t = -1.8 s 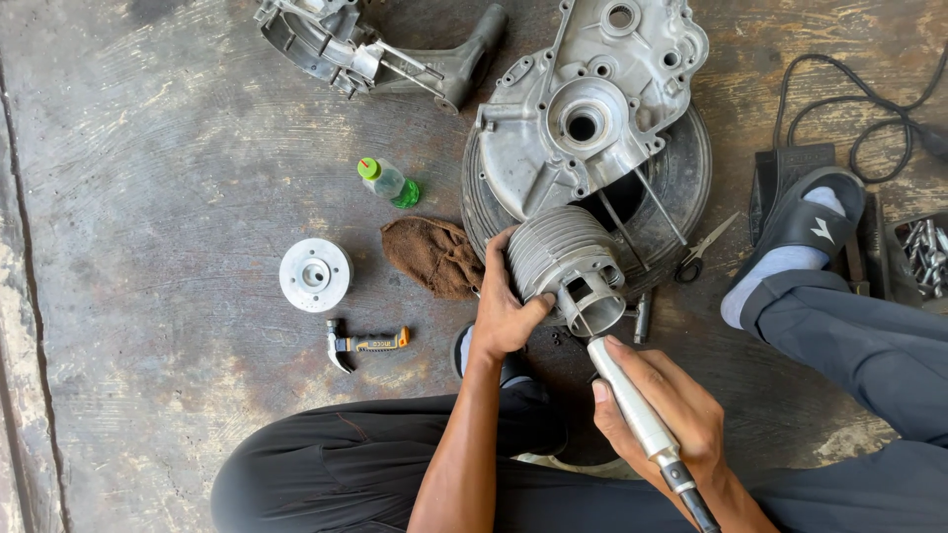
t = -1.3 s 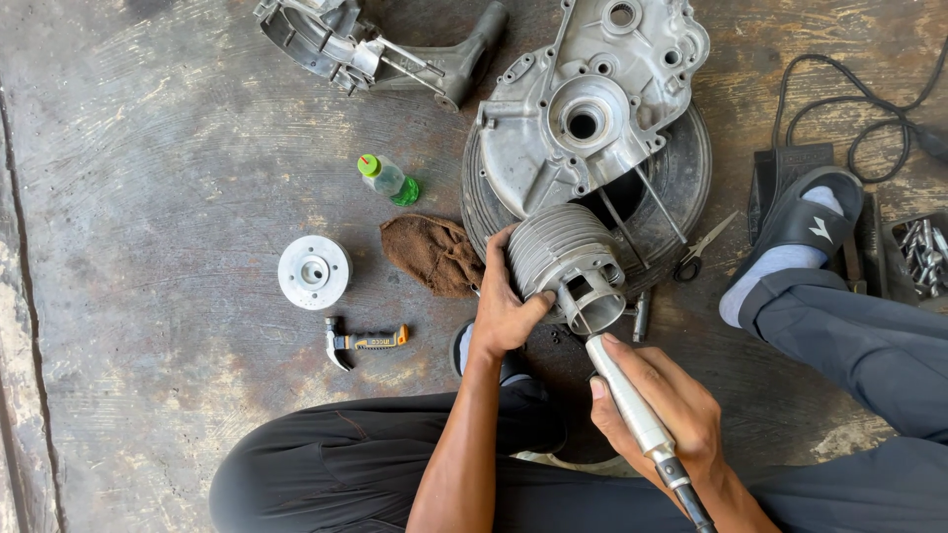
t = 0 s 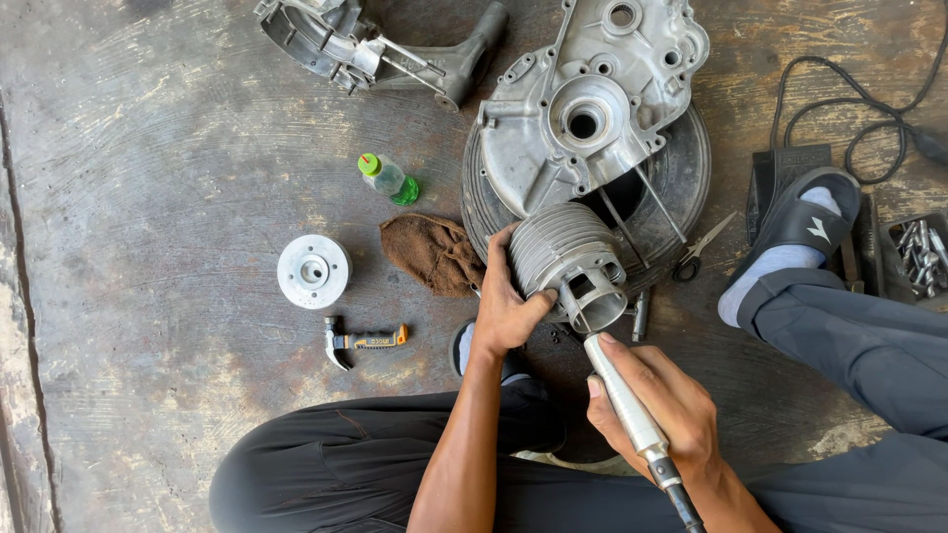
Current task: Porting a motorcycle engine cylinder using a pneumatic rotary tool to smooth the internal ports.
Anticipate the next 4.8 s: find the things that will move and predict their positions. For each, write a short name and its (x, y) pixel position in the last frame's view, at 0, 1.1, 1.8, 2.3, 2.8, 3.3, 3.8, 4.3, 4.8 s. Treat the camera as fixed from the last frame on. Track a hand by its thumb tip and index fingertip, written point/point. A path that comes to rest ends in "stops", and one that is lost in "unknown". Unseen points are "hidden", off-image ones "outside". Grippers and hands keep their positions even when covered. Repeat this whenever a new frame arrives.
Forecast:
finned aluminum engine cylinder: (567, 261) (566, 259) (567, 259) (562, 258) (563, 258) (563, 255) (621, 280) (672, 330) (678, 339)
silver rotary grinder handpiece: (624, 394) (622, 392) (624, 392) (688, 398) (708, 401) (718, 392) (842, 336) (836, 348) (847, 360)
left hand: (548, 297)/(519, 229) (547, 295)/(521, 226) (546, 293)/(519, 226) (544, 278)/(513, 225) (540, 282)/(515, 225) (542, 284)/(512, 219) (563, 305)/(562, 230) (603, 353)/(599, 243) (610, 379)/(609, 249)
right hand: (591, 388)/(604, 337) (591, 383)/(602, 333) (591, 382)/(605, 334) (644, 382)/(666, 332) (661, 379)/(686, 335) (670, 375)/(696, 328) (755, 332)/(812, 304) (733, 344)/(803, 307) (731, 360)/(816, 318)

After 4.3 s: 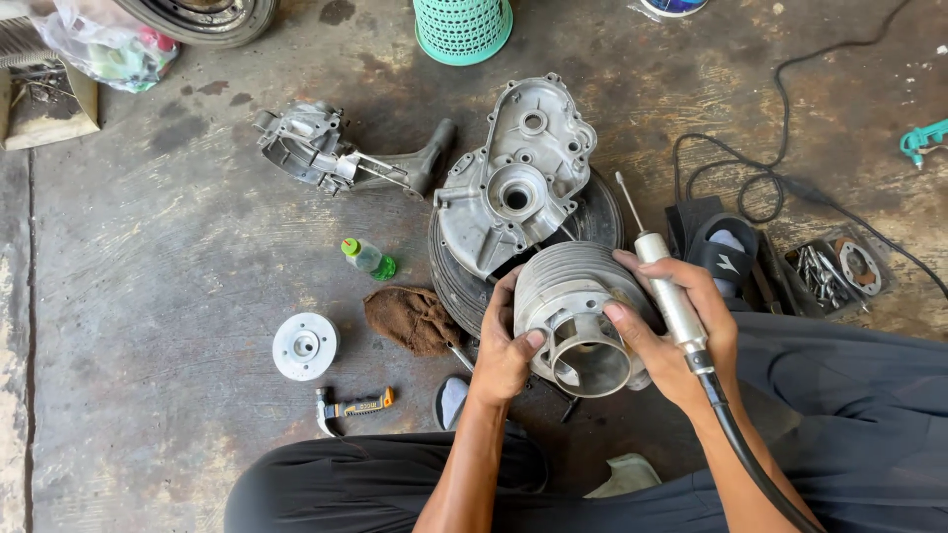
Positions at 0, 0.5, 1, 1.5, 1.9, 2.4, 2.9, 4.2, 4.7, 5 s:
finned aluminum engine cylinder: (582, 312) (582, 313) (576, 314) (583, 318) (619, 337) (629, 374) (611, 327) (574, 287) (580, 276) (577, 273)
silver rotary grinder handpiece: (671, 292) (675, 296) (668, 319) (676, 325) (763, 337) (796, 367) (722, 304) (718, 317) (743, 472) (712, 490)
left hand: (540, 343)/(533, 268) (541, 355)/(537, 267) (526, 349)/(537, 258) (532, 354)/(539, 261) (565, 395)/(545, 264) (560, 425)/(525, 277) (562, 371)/(535, 261) (547, 353)/(506, 248) (555, 345)/(499, 242) (561, 339)/(496, 245)
right hand: (611, 303)/(644, 267) (610, 313)/(648, 270) (593, 349)/(644, 295) (600, 351)/(649, 299) (666, 380)/(730, 312) (688, 415)/(745, 348) (654, 323)/(659, 268) (663, 327)/(691, 256) (697, 453)/(704, 410) (661, 473)/(668, 427)

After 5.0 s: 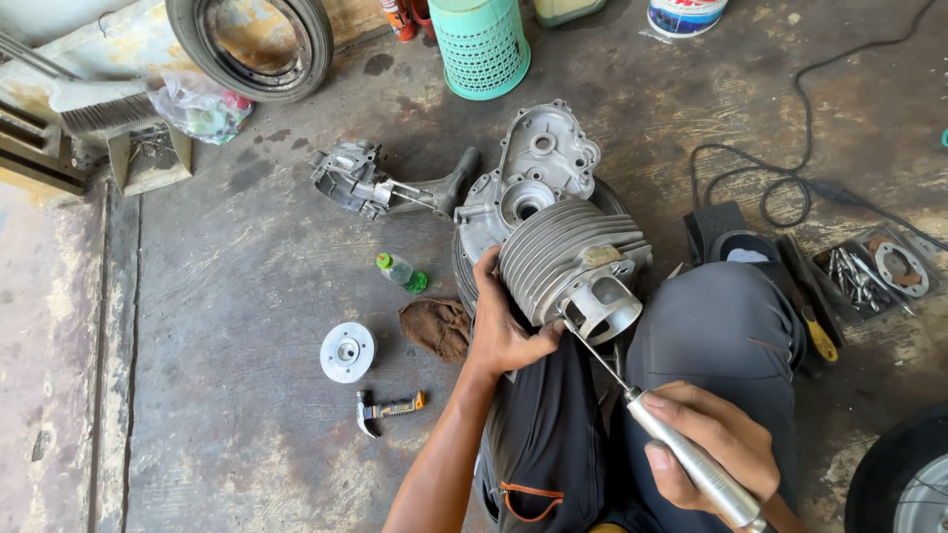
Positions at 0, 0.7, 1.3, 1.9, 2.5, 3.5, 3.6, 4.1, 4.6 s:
silver rotary grinder handpiece: (693, 460) (661, 474) (649, 466) (645, 461) (646, 461) (647, 458) stops
right hand: (647, 446)/(651, 401) (618, 450)/(625, 409) (612, 443)/(619, 402) (607, 438)/(617, 398) (608, 438)/(617, 398) (610, 435)/(618, 394) stops

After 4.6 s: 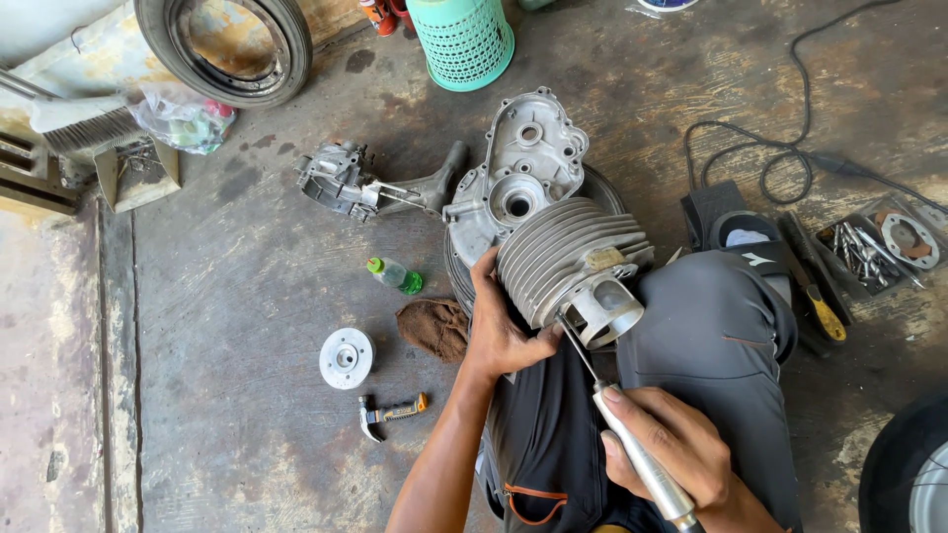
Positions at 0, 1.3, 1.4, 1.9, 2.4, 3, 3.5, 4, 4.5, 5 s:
finned aluminum engine cylinder: (575, 268) (577, 267) (578, 267) (576, 268) (576, 269) (575, 268) (576, 268) (576, 263) (565, 250) (564, 249)
silver rotary grinder handpiece: (643, 453) (653, 459) (654, 459) (651, 456) (650, 455) (649, 453) (662, 469) (672, 461) (676, 449) (672, 448)
left hand: (557, 329)/(500, 247) (559, 333)/(502, 247) (559, 332)/(503, 247) (558, 332)/(502, 247) (560, 332)/(502, 248) (558, 331)/(502, 248) (559, 331)/(504, 245) (553, 322)/(506, 235) (527, 298)/(494, 226) (526, 294)/(495, 223)
right hand: (604, 431)/(610, 393) (616, 435)/(623, 394) (615, 435)/(622, 394) (614, 432)/(620, 394) (611, 430)/(619, 392) (609, 431)/(617, 392) (621, 445)/(629, 404) (629, 436)/(639, 396) (630, 427)/(643, 384) (627, 427)/(640, 384)

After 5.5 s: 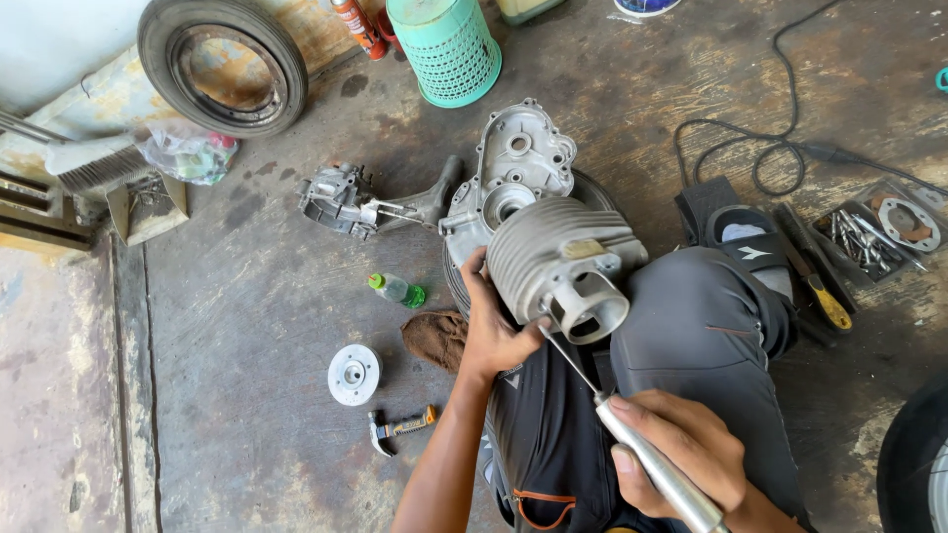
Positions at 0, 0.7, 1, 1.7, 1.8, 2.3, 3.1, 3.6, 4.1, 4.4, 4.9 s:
silver rotary grinder handpiece: (659, 465) (647, 458) (643, 455) (641, 452) (641, 452) (640, 452) (638, 450) (636, 451) (633, 449) (633, 450) (639, 457)
right hand: (615, 445)/(618, 401) (608, 436)/(617, 394) (605, 431)/(614, 392) (602, 427)/(609, 389) (603, 430)/(609, 389) (603, 428)/(609, 387) (600, 426)/(604, 386) (598, 426)/(602, 386) (597, 424)/(601, 386) (595, 423)/(600, 386) (601, 433)/(607, 389)

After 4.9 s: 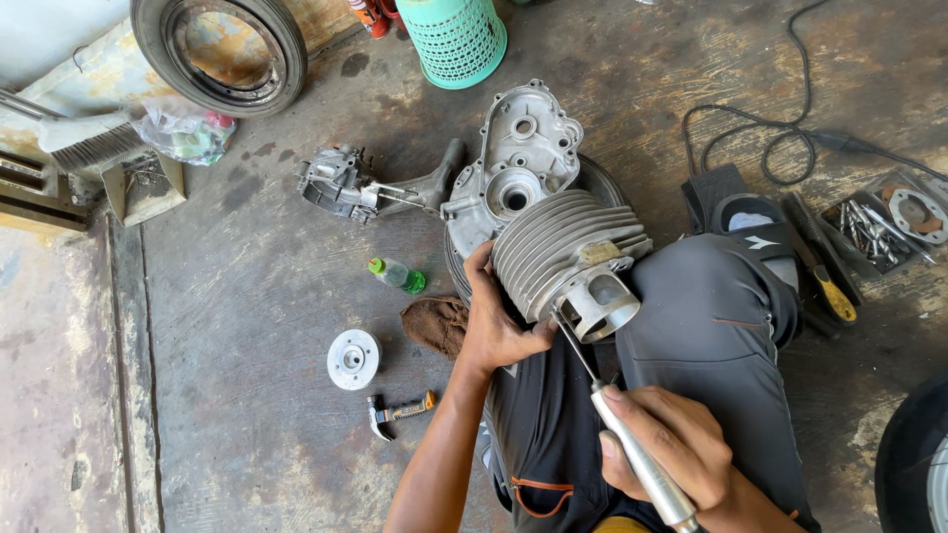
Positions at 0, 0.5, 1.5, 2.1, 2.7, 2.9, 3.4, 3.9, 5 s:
finned aluminum engine cylinder: (570, 264) (570, 264) (571, 263) (559, 242) (564, 241) (568, 243) (569, 248) stops
silver rotary grinder handpiece: (643, 456) (651, 462) (656, 461) (663, 456) (661, 451) (658, 455) (644, 459) (644, 445) (639, 436)
left hand: (553, 323)/(497, 242) (550, 329)/(499, 239) (551, 324)/(500, 238) (529, 291)/(486, 226) (530, 285)/(494, 223) (535, 292)/(496, 225) (544, 308)/(496, 234) (555, 314)/(501, 234) (557, 315)/(503, 233)

